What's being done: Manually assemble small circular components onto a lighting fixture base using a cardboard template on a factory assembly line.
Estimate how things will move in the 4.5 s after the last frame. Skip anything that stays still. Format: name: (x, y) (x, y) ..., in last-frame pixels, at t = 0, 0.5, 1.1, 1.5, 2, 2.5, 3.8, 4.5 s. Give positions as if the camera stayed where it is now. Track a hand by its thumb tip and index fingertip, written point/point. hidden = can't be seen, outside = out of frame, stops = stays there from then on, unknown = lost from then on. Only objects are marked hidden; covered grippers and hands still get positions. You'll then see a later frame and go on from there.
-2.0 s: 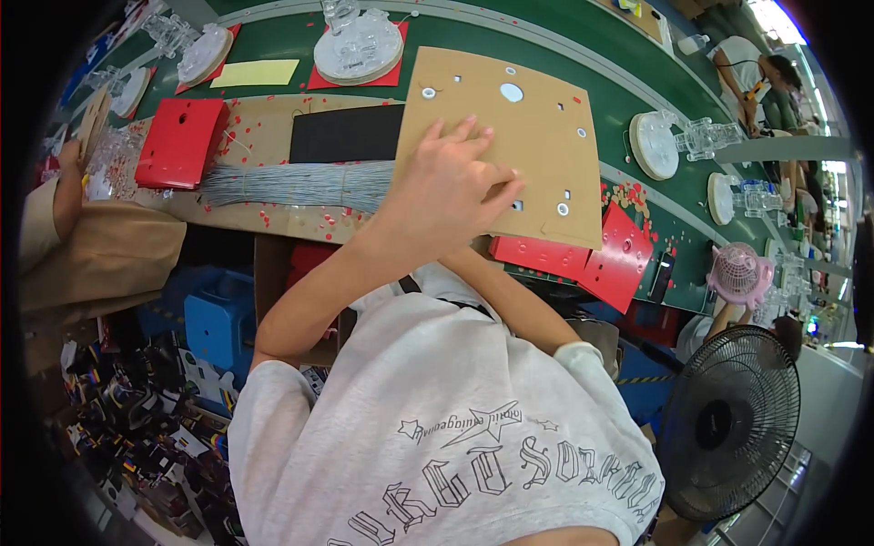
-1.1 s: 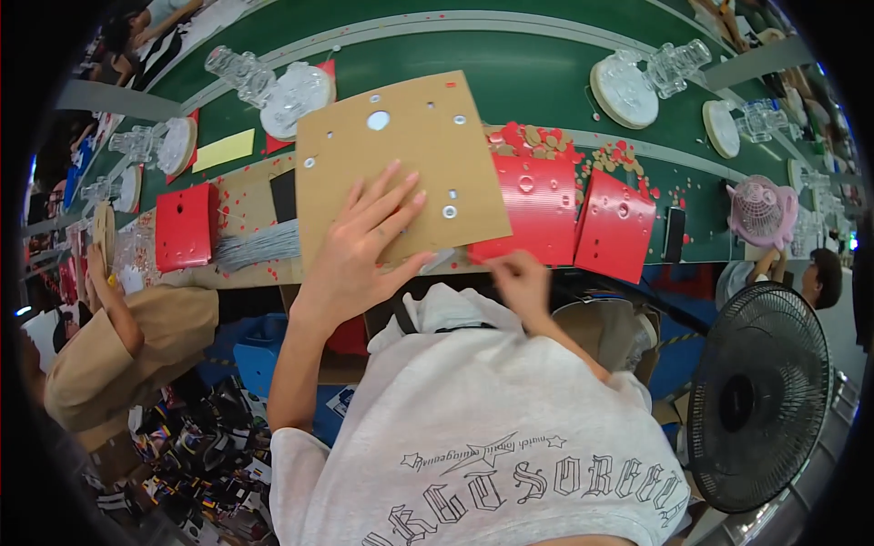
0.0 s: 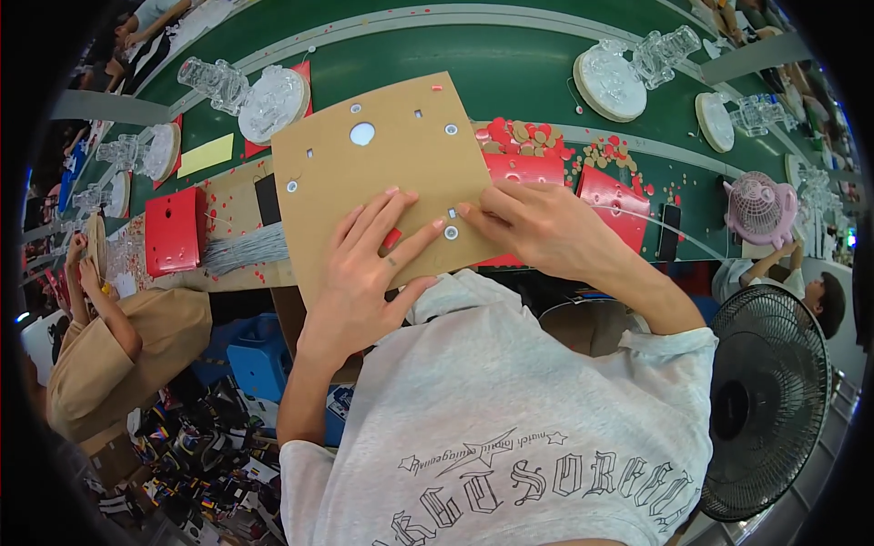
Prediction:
red and brown cardboard sheet: (382, 186) (374, 192) (370, 190) (369, 185) (365, 189) (378, 197) (393, 213) (390, 217)
thin silver wire tie: (642, 217) (636, 200) (606, 191) (598, 209) (619, 211) (446, 229) (522, 231) (507, 235)
left hand: (429, 282)/(443, 226) (415, 287)/(432, 230) (413, 285)/(425, 232) (410, 278)/(407, 210) (422, 233)/(419, 215) (344, 255)/(333, 257) (351, 283)/(304, 213) (351, 288)/(302, 222)
right hand: (498, 235)/(468, 206) (497, 239)/(464, 214) (491, 237)/(463, 210) (481, 231)/(458, 208) (453, 276)/(432, 198) (463, 281)/(432, 213) (416, 280)/(374, 267) (412, 293)/(371, 271)

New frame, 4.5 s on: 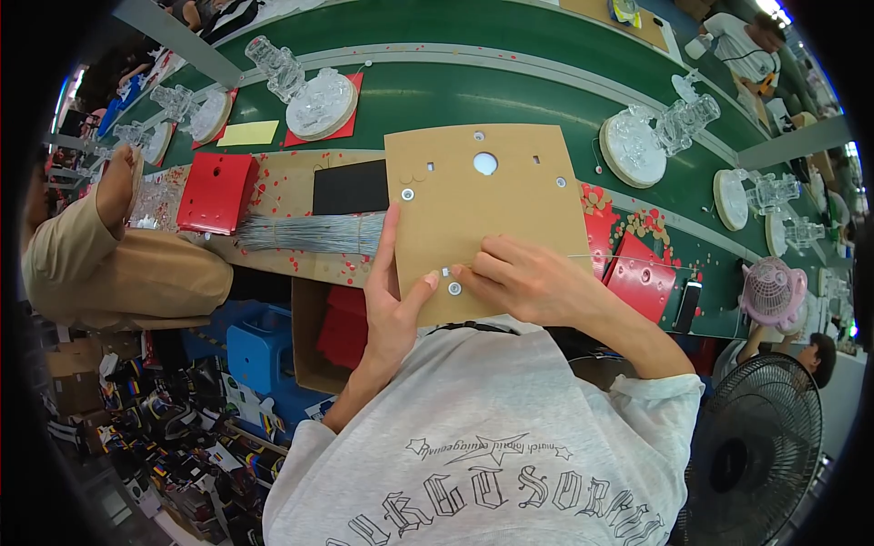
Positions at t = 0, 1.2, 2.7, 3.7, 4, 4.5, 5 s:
red and brown cardboard sheet: (486, 221) (485, 225) (459, 243) (484, 258) (485, 259) (488, 261) (495, 260)
thin silver wire tie: (580, 257) (579, 261) (561, 291) (591, 322) (605, 323) stops
left hand: (435, 276)/(398, 204) (431, 280)/(393, 206) (380, 262)/(384, 221) (506, 290)/(524, 215) (501, 284)/(523, 216) (504, 289)/(533, 228) (511, 287)/(539, 225)
right hand: (489, 292)/(461, 263) (484, 297)/(458, 268) (591, 314)/(595, 317) (548, 264)/(531, 237) (588, 239)/(568, 224) (585, 243)/(560, 227) (577, 244)/(556, 226)

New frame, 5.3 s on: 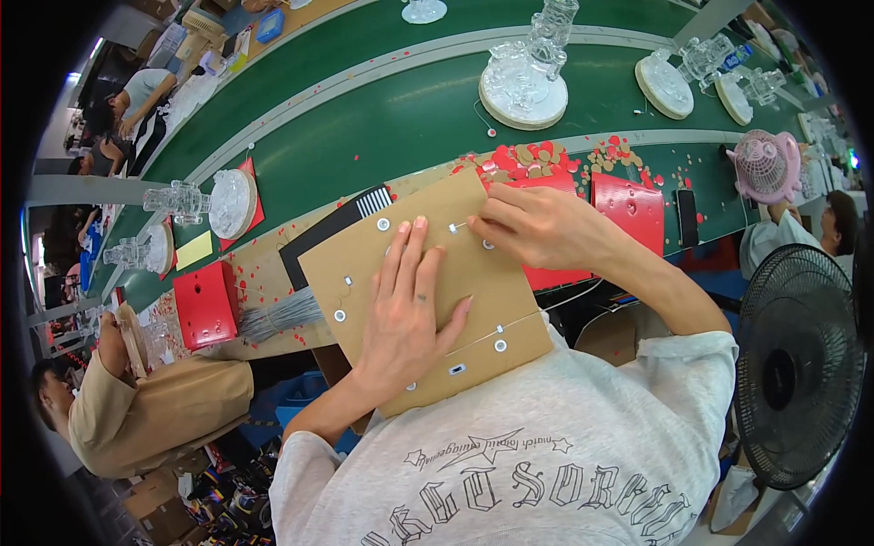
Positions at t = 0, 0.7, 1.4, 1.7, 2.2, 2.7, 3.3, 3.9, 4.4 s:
red and brown cardboard sheet: (425, 289) (431, 291) (451, 288) (463, 287) (465, 286) stops
thin silver wire tie: (576, 296) (572, 294) (506, 219) (557, 297) (557, 301) (571, 236) (560, 293) (560, 286) (557, 293)
left hand: (458, 303)/(443, 237) (464, 304)/(446, 235) (396, 260)/(385, 258) (380, 246)/(371, 257) (389, 262)/(340, 208) (395, 258)/(346, 203) (395, 257)/(350, 205) (397, 257)/(352, 197) (397, 259)/(365, 201)
right hand: (504, 233)/(480, 220) (517, 237)/(501, 222) (500, 278)/(496, 250) (428, 261)/(409, 249) (450, 261)/(411, 242) (458, 262)/(417, 241) (461, 261)/(421, 240) (456, 255)/(416, 245) (457, 250)/(429, 237)

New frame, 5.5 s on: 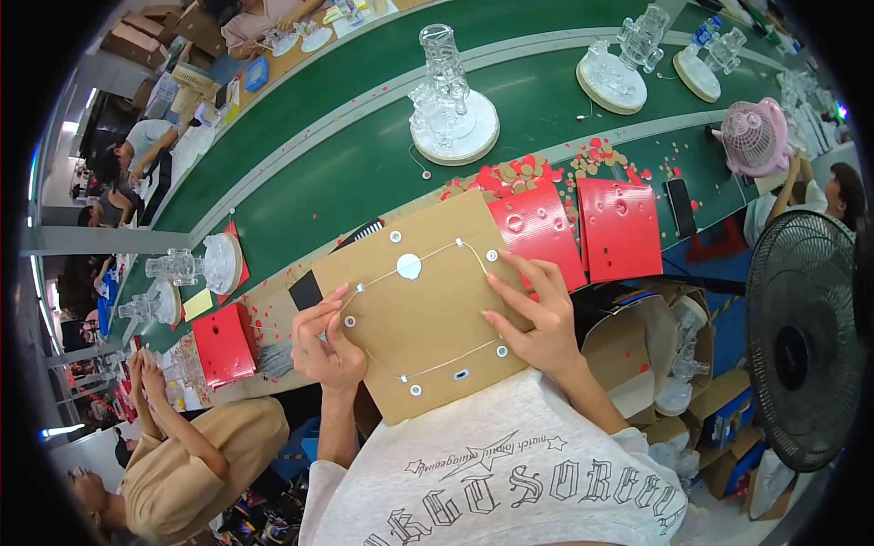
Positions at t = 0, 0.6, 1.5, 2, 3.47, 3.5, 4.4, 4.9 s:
red and brown cardboard sheet: (426, 307) (430, 301) (391, 303) (422, 327) (422, 325) (423, 325) (432, 318) (442, 311)
thin silver wire tie: (483, 270) (491, 279) (405, 369) (465, 375) (463, 374) (464, 375) (476, 368) (487, 345)
left hand: (330, 310)/(335, 314) (341, 300)/(350, 298) (345, 293)/(320, 267) (373, 295)/(366, 291) (382, 308)/(378, 297) (385, 308)/(380, 296) (377, 301)/(392, 270) (384, 308)/(396, 270)
right hand: (493, 313)/(492, 277) (498, 341)/(504, 304) (387, 281)/(403, 213) (425, 264)/(402, 251) (393, 282)/(395, 271) (394, 284)/(393, 273) (402, 287)/(413, 269) (406, 256)/(408, 218)

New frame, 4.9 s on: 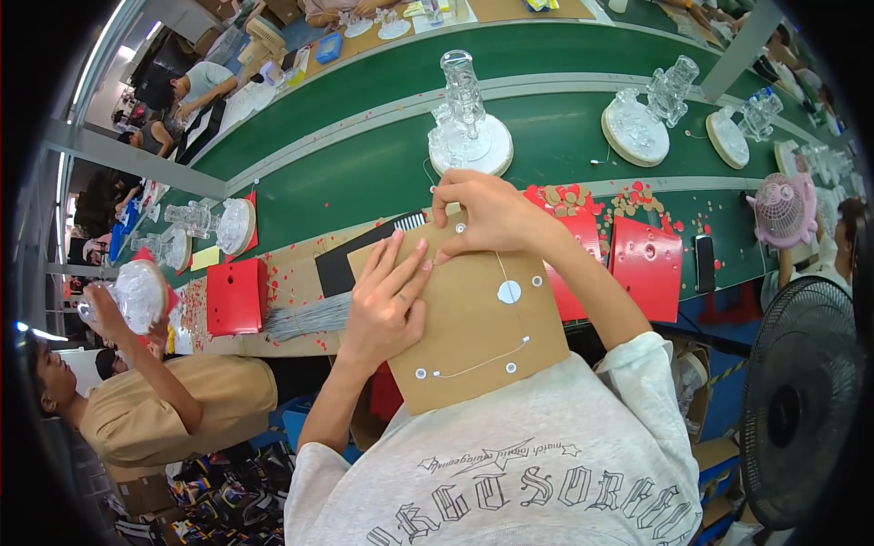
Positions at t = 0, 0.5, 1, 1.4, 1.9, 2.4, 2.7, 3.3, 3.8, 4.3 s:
red and brown cardboard sheet: (462, 311) (453, 309) (513, 255) (554, 98) (528, 150) (512, 157) stops
thin silver wire tie: (498, 352) (511, 343) (592, 325) hidden hidden hidden hidden hidden hidden hidden
clear lamp with round white base: hidden hidden hidden (616, 112) (539, 130) (508, 132) stops
clear lamp with round white base: (643, 121) (643, 121) (643, 121) (643, 121) (643, 121) (637, 120) (641, 108) (405, 306) (397, 295) (444, 270)
left hand: (407, 297)/(427, 263) (374, 292)/(392, 281) (304, 270)/(308, 258) (400, 292)/(410, 288) (399, 299)/(406, 294) (422, 278)/(428, 277) (426, 278)/(434, 272) (382, 312)/(395, 280) (323, 313)/(319, 293) (338, 307)/(351, 277)
right hand: (440, 252)/(450, 217) (494, 239)/(490, 216) (563, 257)/(568, 230) (615, 117)/(594, 88) (522, 127)/(525, 127) (655, 71)/(667, 56) (645, 74)/(652, 54) (542, 305)/(541, 272) (477, 292)/(458, 267) (445, 365)/(433, 314)

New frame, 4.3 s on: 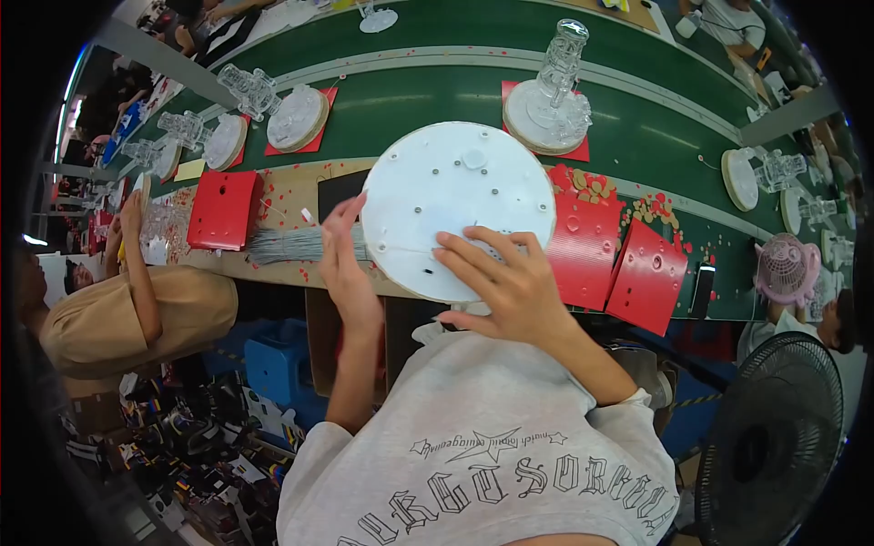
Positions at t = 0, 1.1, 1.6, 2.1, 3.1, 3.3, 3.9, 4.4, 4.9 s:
clear lamp with round white base: (457, 212) (448, 207) (446, 200) (458, 201) (381, 199) hidden hidden hidden hidden
red and brown cardboard sheet: (646, 277) (646, 277) (649, 275) (706, 254) (500, 206) (493, 215) (496, 209) (485, 219) (489, 229)
left hand: (334, 223)/(355, 196) (374, 241)/(341, 233) (364, 229)/(374, 249) (380, 241)/(390, 256) (389, 268)/(408, 260) (399, 265)/(411, 253) (408, 260)/(420, 271) (408, 228)/(368, 188) (425, 213)/(406, 159)
right hand: (442, 312)/(444, 249) (452, 298)/(423, 264) (598, 276)/(635, 273) (700, 300)/(708, 292) (565, 235)/(581, 194) (560, 244)/(576, 202) (558, 241)/(573, 203) (556, 250)/(573, 206) (557, 242)/(575, 195)

